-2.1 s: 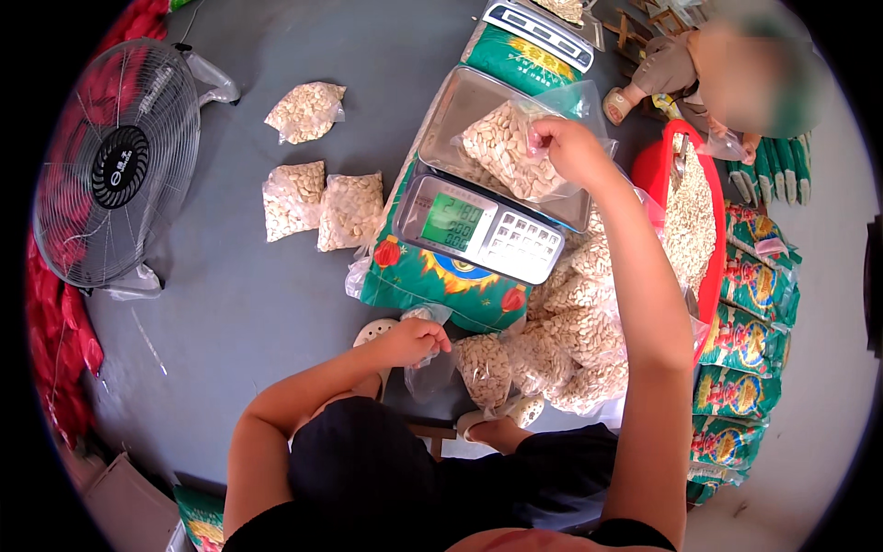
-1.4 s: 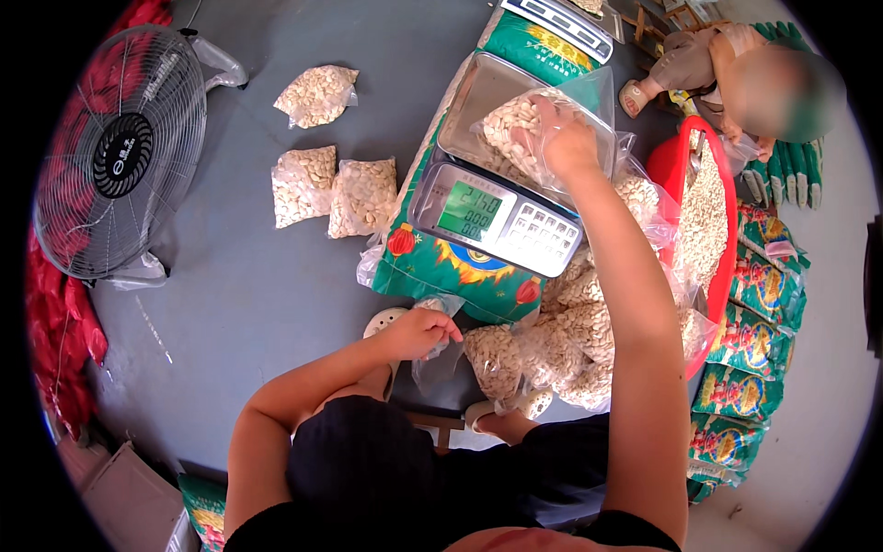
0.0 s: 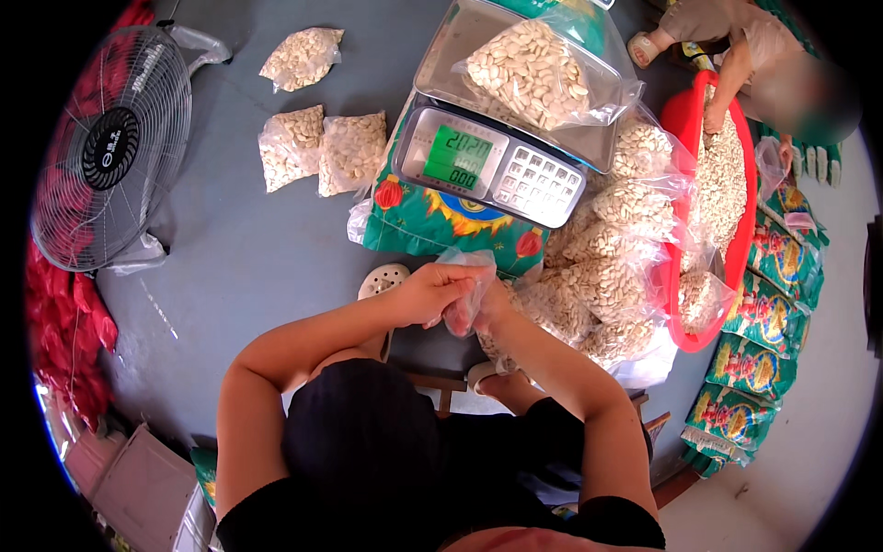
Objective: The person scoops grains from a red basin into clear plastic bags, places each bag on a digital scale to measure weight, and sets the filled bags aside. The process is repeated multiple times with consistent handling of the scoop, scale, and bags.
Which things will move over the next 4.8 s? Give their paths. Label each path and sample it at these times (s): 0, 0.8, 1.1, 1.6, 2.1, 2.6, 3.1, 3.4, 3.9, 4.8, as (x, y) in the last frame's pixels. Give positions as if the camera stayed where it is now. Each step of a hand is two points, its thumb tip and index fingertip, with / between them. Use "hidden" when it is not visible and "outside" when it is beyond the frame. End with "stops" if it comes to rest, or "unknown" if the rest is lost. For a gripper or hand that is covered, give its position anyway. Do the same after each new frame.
clear plastic bag with a few seeds: (465, 288) (461, 283) (462, 285) (458, 283) (462, 282) (458, 283) (449, 282) stops
left hand: (467, 284)/(487, 272) (442, 286)/(460, 287) (450, 293)/(466, 294) (445, 293)/(461, 296) (449, 290)/(461, 285) (452, 287)/(469, 273) (427, 266)/(442, 252) (420, 267)/(437, 262) (422, 263)/(438, 259) (426, 277)/(447, 268)
right hand: (461, 267)/(449, 268) (569, 162)/(559, 153) (568, 73)/(574, 63) (525, 82)/(532, 45) (576, 45)/(579, 36) (467, 294)/(470, 291) (450, 273)/(444, 279) (512, 219)/(507, 213) (531, 83)/(551, 86) (459, 282)/(465, 293)

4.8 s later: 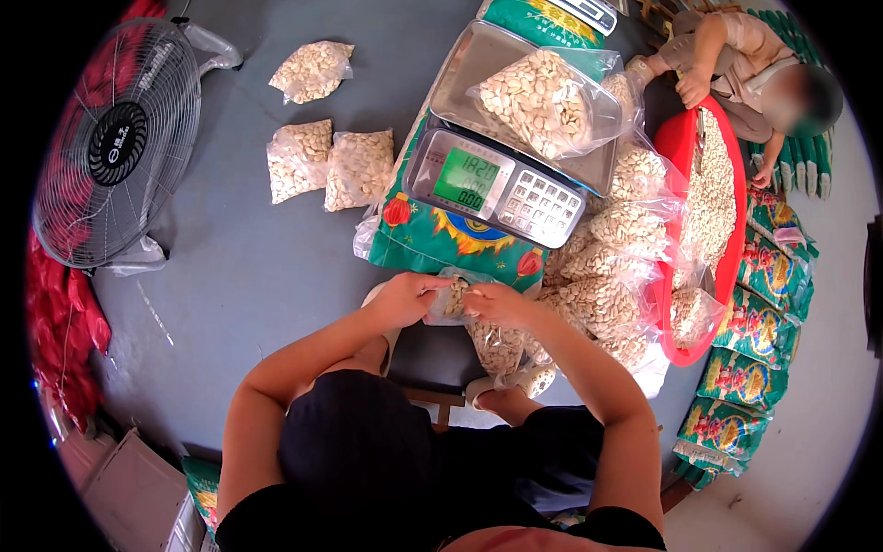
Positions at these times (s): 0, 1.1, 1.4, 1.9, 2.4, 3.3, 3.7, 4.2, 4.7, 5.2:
clear plastic bag full of pale seeds: (541, 102) (534, 101) (542, 104) (542, 104) (542, 104) (542, 104) (542, 104) (545, 104) (540, 97) (384, 52)
right hand: (462, 299)/(467, 310) (557, 102)/(571, 105) (606, 93)/(609, 103) (630, 103)/(616, 111) (644, 106)/(629, 103) (625, 153)/(605, 156) (447, 297)/(454, 294) (604, 96)/(602, 122) (585, 48)/(586, 66) outside

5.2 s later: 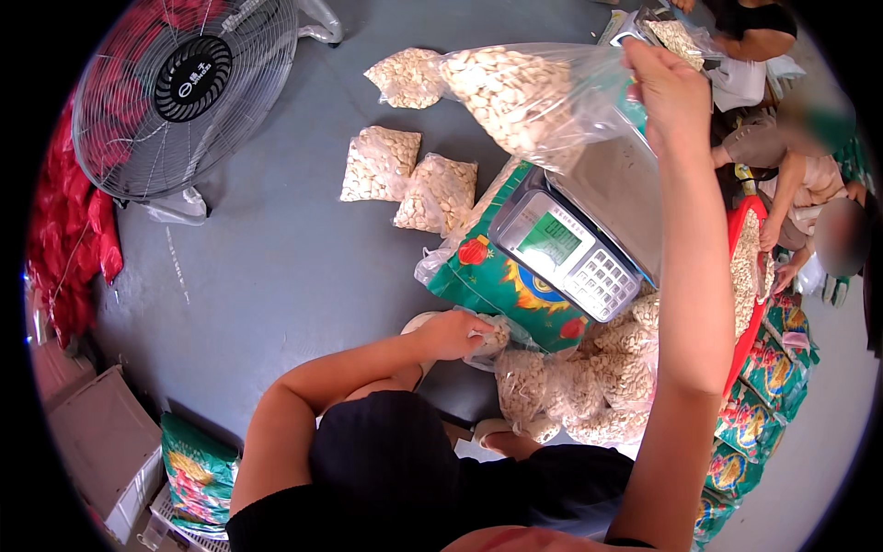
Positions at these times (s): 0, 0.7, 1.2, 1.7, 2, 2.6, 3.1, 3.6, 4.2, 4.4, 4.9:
clear plastic bag full of pale seeds: (524, 101) (463, 134) stops
clear plastic bag full of pale seeds: (521, 385) (521, 385) (521, 385) (523, 384) (609, 403) (648, 203) (654, 208) (639, 196) stops
right hand: (625, 40)/(620, 54) (445, 217)/(450, 216) (541, 425)/(565, 421) (530, 409)/(533, 414) (637, 420)/(639, 431) (713, 221)/(713, 221) (695, 227)/(700, 226) (679, 221)/(689, 216) (642, 178)/(655, 169) (635, 188)/(654, 174) (645, 173)/(650, 155)

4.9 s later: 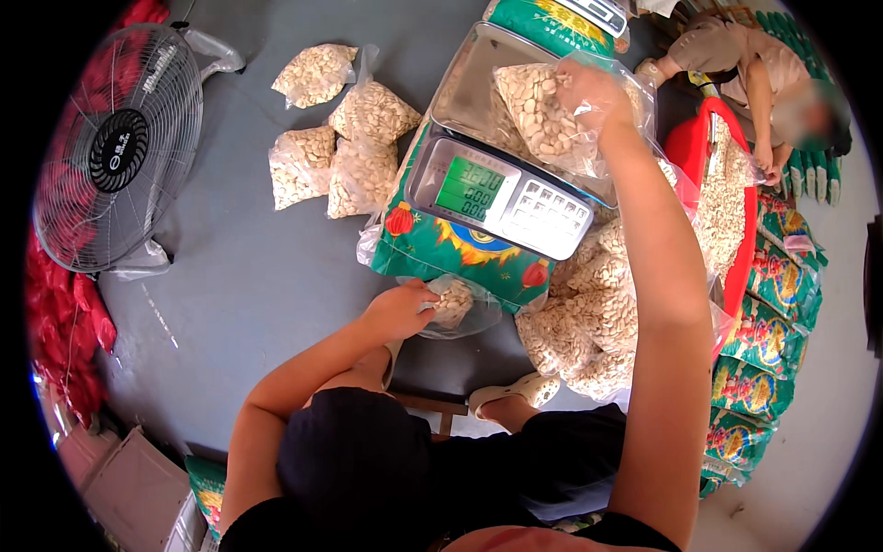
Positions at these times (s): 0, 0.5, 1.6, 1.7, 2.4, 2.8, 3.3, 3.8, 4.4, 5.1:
left hand: (430, 313)/(436, 301) (425, 304)/(436, 293) (423, 290)/(438, 272) (423, 292)/(438, 274) (424, 302)/(440, 279) stops
right hand: (557, 88)/(559, 67) (653, 179)/(647, 173) (434, 363)/(442, 357) (434, 359)/(438, 351) (456, 325)/(456, 319) (610, 168)/(613, 161) (554, 113)/(561, 89) (549, 117)/(559, 99) (537, 117)/(540, 79) (620, 110)/(616, 111)

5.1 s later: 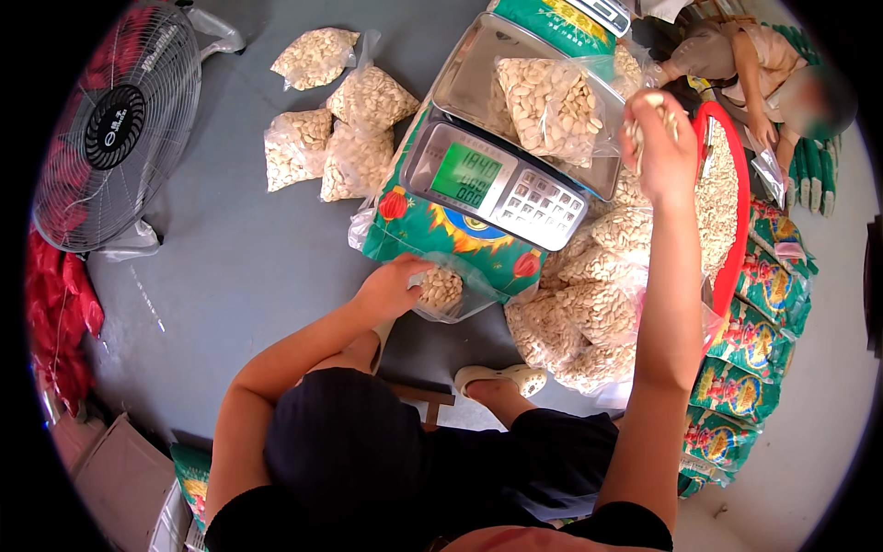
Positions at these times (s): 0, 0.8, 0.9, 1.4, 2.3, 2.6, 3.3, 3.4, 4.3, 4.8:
right hand: (625, 105)/(621, 106) (518, 228)/(513, 218) (615, 150)/(624, 143) (647, 104)/(633, 95) (553, 108)/(559, 101) (573, 105)/(584, 101) (572, 104)/(577, 99) (556, 97)/(565, 90) (637, 72)/(630, 79) (629, 81)/(622, 90)

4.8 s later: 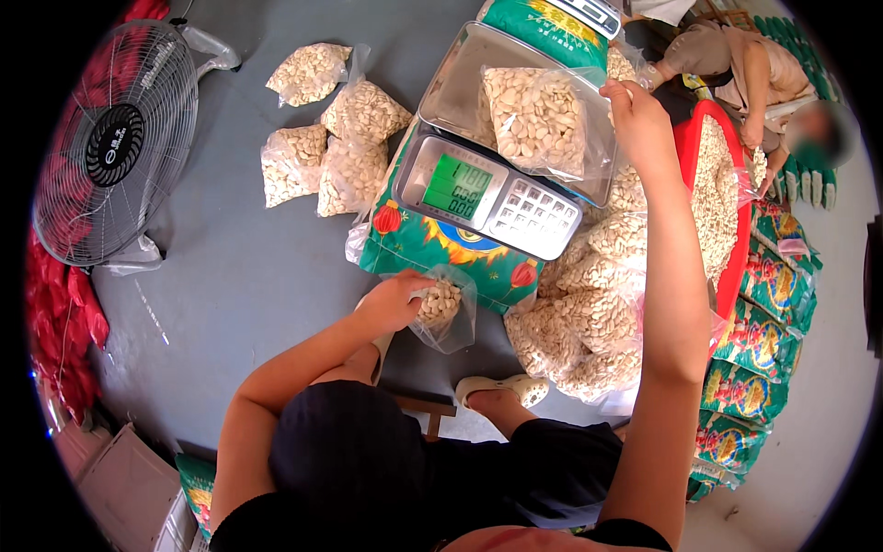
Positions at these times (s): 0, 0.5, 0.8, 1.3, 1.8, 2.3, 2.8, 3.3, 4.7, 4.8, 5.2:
clear plastic bag full of pale seeds: (539, 120) (539, 120) (539, 120) (539, 120) (539, 120) (539, 120) (533, 112) (304, 195) (292, 268) stops
right hand: (613, 82)/(607, 92) (654, 75)/(635, 87) (651, 71)/(632, 82) (598, 151)/(577, 161) (441, 331)/(442, 321) (599, 140)/(605, 149) (565, 79)/(569, 91) (328, 155)/(336, 170) (629, 315)/(645, 301) (634, 316)/(653, 298) (608, 335)/(625, 311)

